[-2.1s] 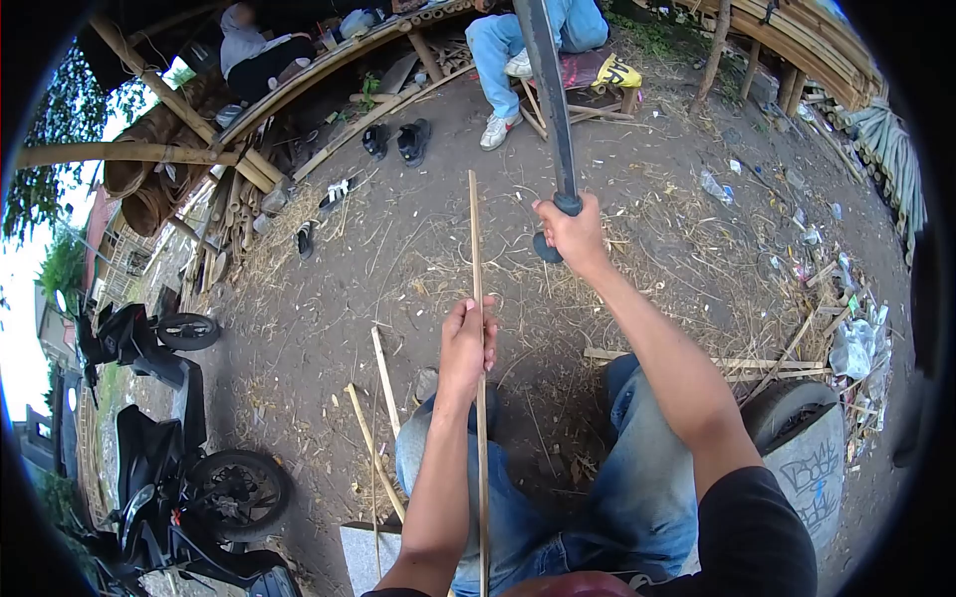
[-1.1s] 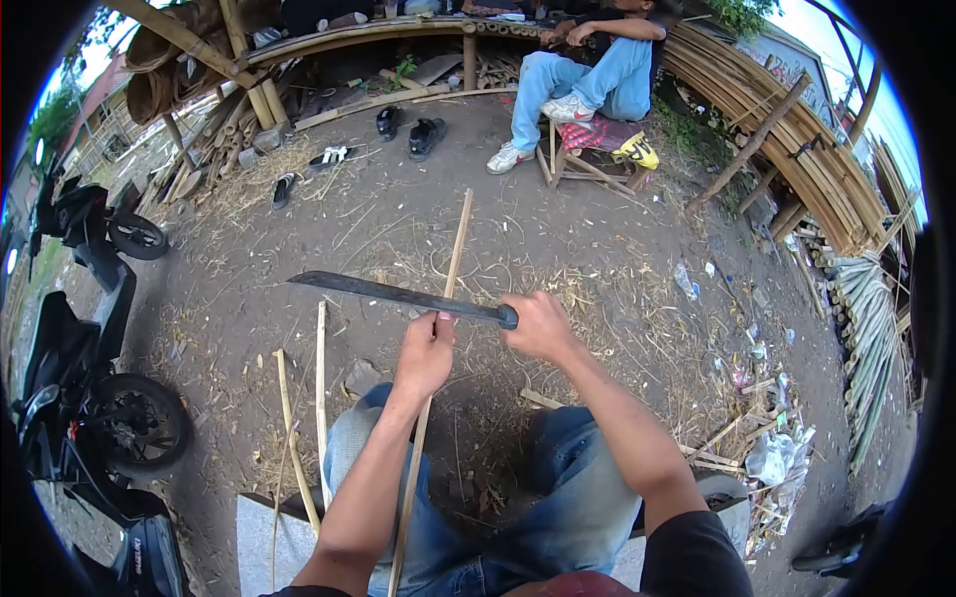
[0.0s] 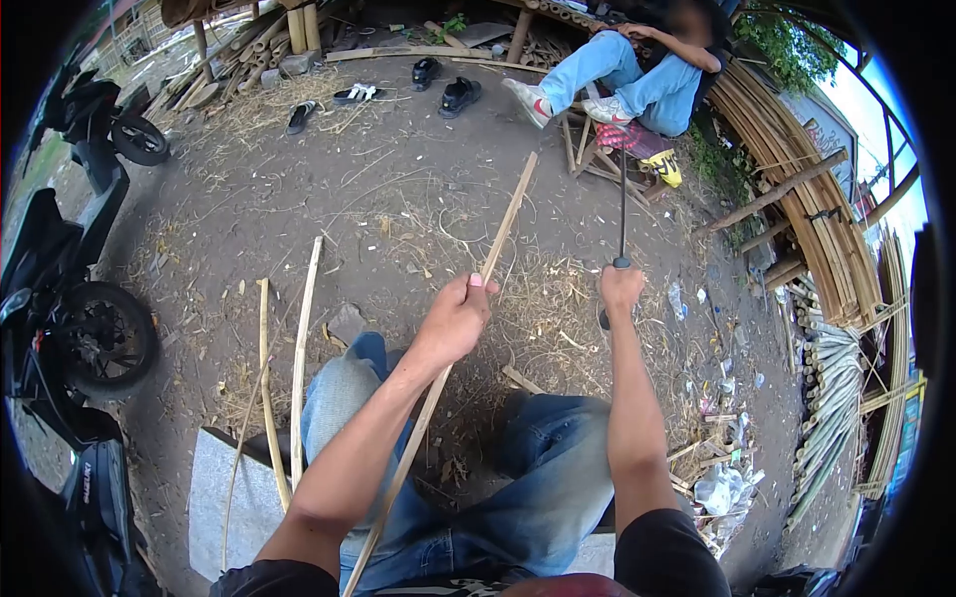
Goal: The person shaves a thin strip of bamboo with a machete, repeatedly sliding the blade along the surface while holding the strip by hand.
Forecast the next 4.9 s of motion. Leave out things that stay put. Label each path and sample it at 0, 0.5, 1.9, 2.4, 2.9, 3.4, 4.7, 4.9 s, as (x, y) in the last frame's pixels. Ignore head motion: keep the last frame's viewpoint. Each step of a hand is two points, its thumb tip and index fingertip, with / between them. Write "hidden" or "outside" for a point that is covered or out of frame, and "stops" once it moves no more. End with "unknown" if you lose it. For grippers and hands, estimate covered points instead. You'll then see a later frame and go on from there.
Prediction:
black machete: (623, 224) (468, 220) (632, 222) (536, 195) (508, 211) (599, 172) (473, 232) (463, 272)
long thin bamboo strip: (450, 358) (451, 341) (466, 365) (457, 360) (476, 339) (453, 345) (448, 380) (460, 358)
left hand: (480, 277)/(494, 297) (474, 260)/(491, 285) (495, 289)/(509, 312) (490, 268)/(508, 289) (502, 281)/(508, 306) (476, 268)/(498, 284) (487, 276)/(495, 294) (495, 285)/(499, 314)
right hand: (611, 271)/(616, 272) (553, 277)/(558, 279) (621, 266)/(619, 270) (577, 268)/(582, 275) (570, 257)/(577, 255) (594, 260)/(597, 270) (556, 277)/(562, 276) (557, 277)/(564, 274)

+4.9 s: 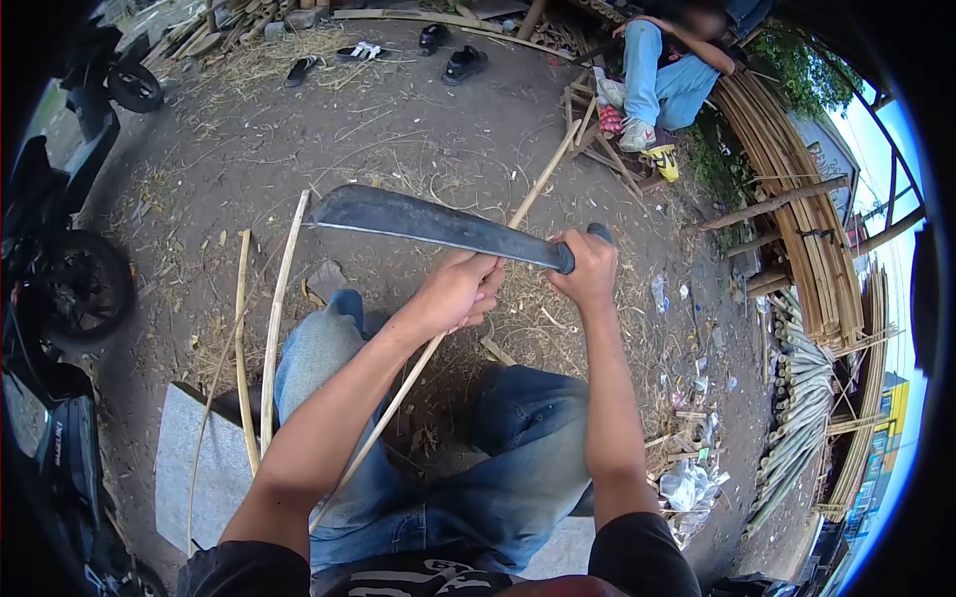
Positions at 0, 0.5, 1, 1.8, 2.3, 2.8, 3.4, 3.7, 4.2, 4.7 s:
black machete: (460, 230) (608, 167) (442, 233) (474, 199) (642, 228) (495, 203) (628, 216) (531, 180) (620, 186) (467, 229)
long thin bamboo strip: (453, 316) (442, 308) (446, 314) (460, 315) (459, 314) (473, 316) (460, 325) (473, 326) (474, 318) (470, 335)
left hand: (498, 243)/(499, 273) (483, 223)/(496, 251) (491, 237)/(488, 266) (500, 244)/(505, 271) (492, 260)/(488, 291) (505, 248)/(514, 278) (497, 263)/(500, 291) (508, 257)/(515, 282) (513, 264)/(510, 296) (514, 263)/(526, 282)
right hand: (556, 245)/(565, 243) (596, 244)/(598, 250) (542, 252)/(546, 243) (566, 239)/(569, 237) (617, 264)/(615, 269) (579, 254)/(585, 253) (616, 263)/(616, 262) (588, 253)/(592, 252) (617, 248)/(619, 249) (568, 272)/(571, 266)

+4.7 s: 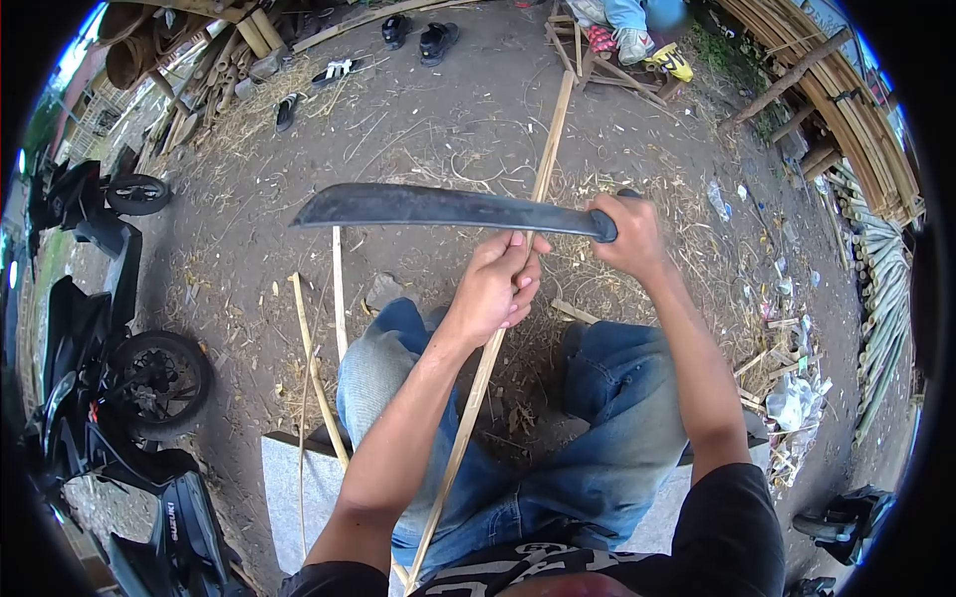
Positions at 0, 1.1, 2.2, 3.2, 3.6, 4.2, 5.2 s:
black machete: (471, 210) (461, 247) (457, 220) (572, 95) (477, 207) (490, 190) (506, 188)
long thin bamboo strip: (499, 325) (499, 314) (498, 308) (474, 314) (476, 314) (455, 336) (475, 316)
left hand: (522, 234)/(544, 249) (515, 237)/(531, 257) (519, 229)/(538, 251) (477, 214)/(508, 234) (490, 219)/(514, 246) (465, 213)/(483, 234) (492, 228)/(507, 257)
right hand: (595, 220)/(595, 212) (580, 239)/(584, 226) (580, 233)/(581, 226) (612, 193)/(619, 202) (585, 211)/(583, 204) (593, 200)/(598, 198) (605, 191)/(607, 186)

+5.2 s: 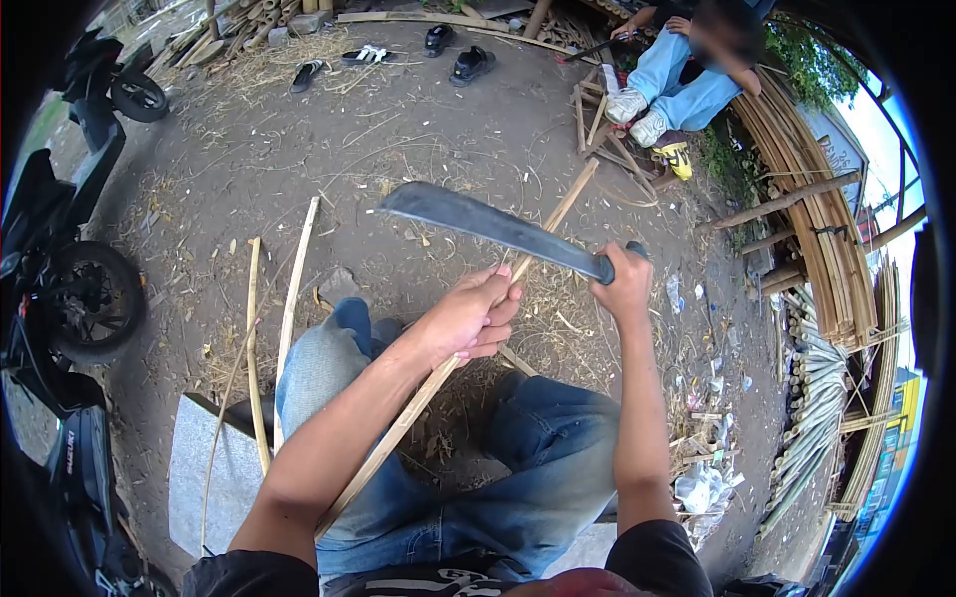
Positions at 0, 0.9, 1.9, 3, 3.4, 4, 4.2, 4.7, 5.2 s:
black machete: (512, 231) (578, 167) (644, 259) (657, 242) (584, 173) (437, 254) (438, 250) (455, 228) (439, 252)
long thin bamboo strip: (468, 340) (470, 329) (449, 347) (455, 343) (457, 338) (470, 333) (470, 331) (465, 344) (471, 328)
left hand: (507, 266)/(513, 296) (505, 247)/(518, 282) (489, 246)/(503, 278) (492, 256)/(504, 293) (491, 244)/(508, 274) (497, 244)/(502, 281) (493, 249)/(502, 272) (505, 262)/(521, 274) (505, 254)/(512, 272)
right hand: (599, 262)/(603, 258) (596, 265)/(600, 272) (623, 269)/(625, 271) (628, 267)/(622, 269) (595, 260)/(600, 272) (540, 292)/(546, 290) (540, 286)/(551, 291) (553, 288)/(560, 290) (550, 292)/(556, 291)

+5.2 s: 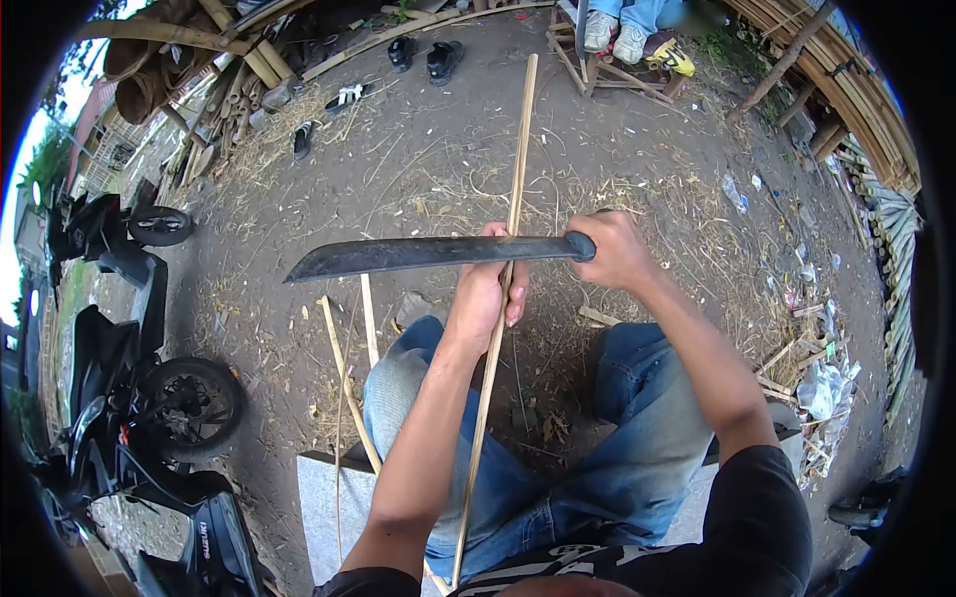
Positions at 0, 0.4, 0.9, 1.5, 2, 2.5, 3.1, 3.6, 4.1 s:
black machete: (456, 251) (451, 257) (460, 271) (494, 200) (487, 169) (466, 256) (465, 254) (662, 140) (429, 219)
long thin bamboo strip: (500, 310) (500, 296) (507, 295) (508, 319) (498, 316) (513, 316) (503, 327) (490, 314) (514, 295)
left hand: (504, 229)/(521, 243) (498, 240)/(511, 251) (497, 237)/(522, 264) (516, 247)/(531, 269) (504, 230)/(524, 245) (517, 244)/(535, 267) (511, 250)/(526, 263) (493, 240)/(514, 263) (505, 237)/(530, 243)
right hand: (577, 245)/(582, 242) (577, 251)/(577, 245) (574, 257)/(575, 247) (597, 202)/(602, 192) (591, 215)/(596, 214) (573, 238)/(576, 226) (578, 238)/(575, 227) (658, 188)/(660, 196) (558, 234)/(561, 228)

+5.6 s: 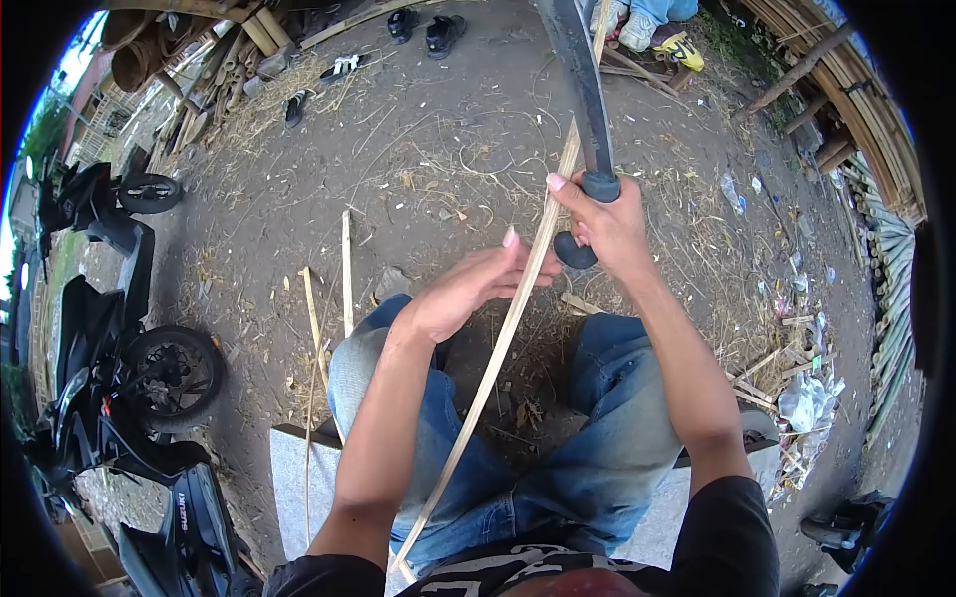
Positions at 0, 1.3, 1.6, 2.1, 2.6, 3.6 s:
black machete: (590, 104) (509, 144) (478, 181) (529, 114) (545, 84) (466, 198)
long thin bamboo strip: (530, 276) (464, 298) (457, 300) (456, 288) (455, 291) (469, 278)
left hand: (492, 212)/(549, 251) (481, 234)/(496, 254) (478, 241)/(491, 265) (467, 237)/(487, 262) (471, 240)/(493, 240) (472, 213)/(502, 241)
right hand: (551, 179)/(567, 200) (599, 177)/(605, 173) (580, 176)/(586, 174) (604, 177)/(610, 174) (604, 163)/(615, 170) (578, 213)/(583, 211)

